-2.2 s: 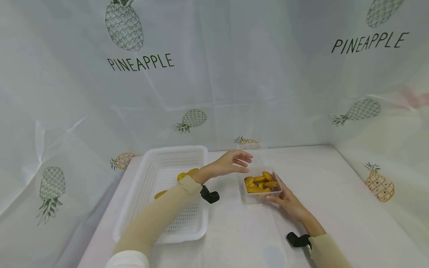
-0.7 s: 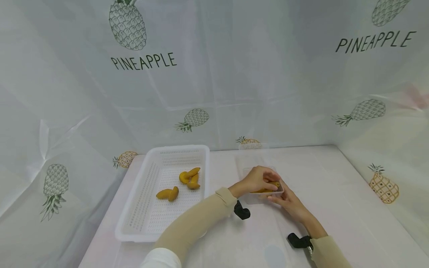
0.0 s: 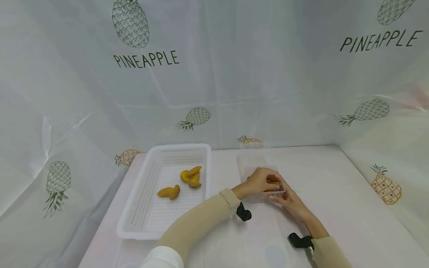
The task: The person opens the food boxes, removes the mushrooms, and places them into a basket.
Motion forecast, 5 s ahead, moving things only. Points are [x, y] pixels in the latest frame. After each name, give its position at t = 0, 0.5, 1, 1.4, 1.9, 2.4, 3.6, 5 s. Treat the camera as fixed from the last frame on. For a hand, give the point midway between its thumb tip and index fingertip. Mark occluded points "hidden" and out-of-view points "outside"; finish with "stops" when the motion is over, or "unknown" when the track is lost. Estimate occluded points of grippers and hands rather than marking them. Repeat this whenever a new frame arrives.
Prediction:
left hand: [284, 187] [283, 186] [281, 185] [280, 183] [279, 181] [280, 183] [279, 181] [276, 178]

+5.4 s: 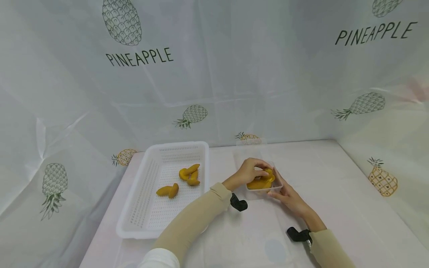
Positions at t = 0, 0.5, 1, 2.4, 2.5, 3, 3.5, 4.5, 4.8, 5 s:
yellow mushroom: [267, 173] [268, 172] [267, 171] [267, 168] [267, 168] [266, 166] [265, 163] [241, 151] [227, 150] [217, 151]
left hand: [274, 173] [273, 171] [273, 169] [268, 162] [268, 162] [265, 158] [263, 155] [236, 142] [223, 140] [213, 141]

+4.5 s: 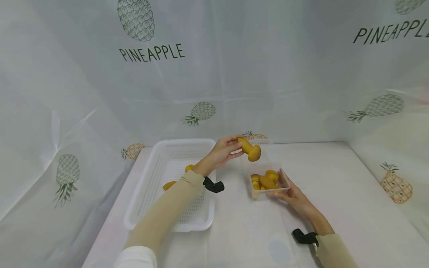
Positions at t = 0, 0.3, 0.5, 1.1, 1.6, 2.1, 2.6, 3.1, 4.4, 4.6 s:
yellow mushroom: [250, 150] [235, 148] [225, 150] [200, 164] [193, 180] [192, 188] [200, 182] stops
left hand: [245, 140] [231, 138] [221, 139] [198, 152] [193, 167] [193, 175] [194, 167] [208, 159] [270, 171] [274, 173]

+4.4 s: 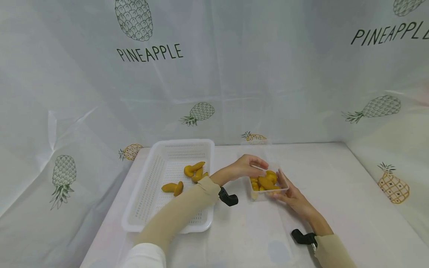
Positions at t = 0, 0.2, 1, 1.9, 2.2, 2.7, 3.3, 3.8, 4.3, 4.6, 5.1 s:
yellow mushroom: [267, 183] [267, 183] [267, 183] [270, 184] [271, 181] [267, 174] [247, 163] [226, 159] [203, 162] [192, 172] [184, 184]
left hand: [269, 172] [272, 173] [276, 181] [274, 186] [274, 179] [267, 169] [247, 159] [224, 155] [200, 159] [189, 168] [182, 181]

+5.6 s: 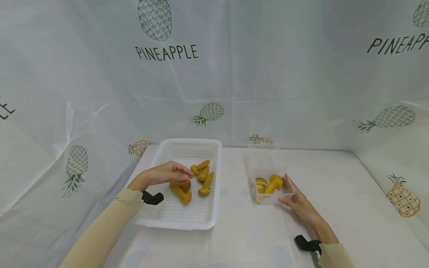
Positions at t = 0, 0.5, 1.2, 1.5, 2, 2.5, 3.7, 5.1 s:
yellow mushroom: [273, 184] [273, 184] [273, 184] [273, 184] [273, 184] [273, 184] [281, 183] [283, 175]
left hand: [190, 179] [209, 168] [242, 163] [257, 166] [277, 173] [284, 176] [282, 183] [282, 177]

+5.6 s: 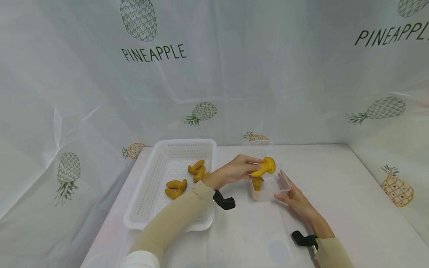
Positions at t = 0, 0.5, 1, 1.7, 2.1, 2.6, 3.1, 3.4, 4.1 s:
yellow mushroom: [265, 167] [243, 159] [217, 157] [187, 167] [180, 174] [174, 200] stops
left hand: [265, 166] [244, 158] [218, 156] [190, 166] [185, 174] [183, 179] [193, 172] [210, 168] [252, 164]

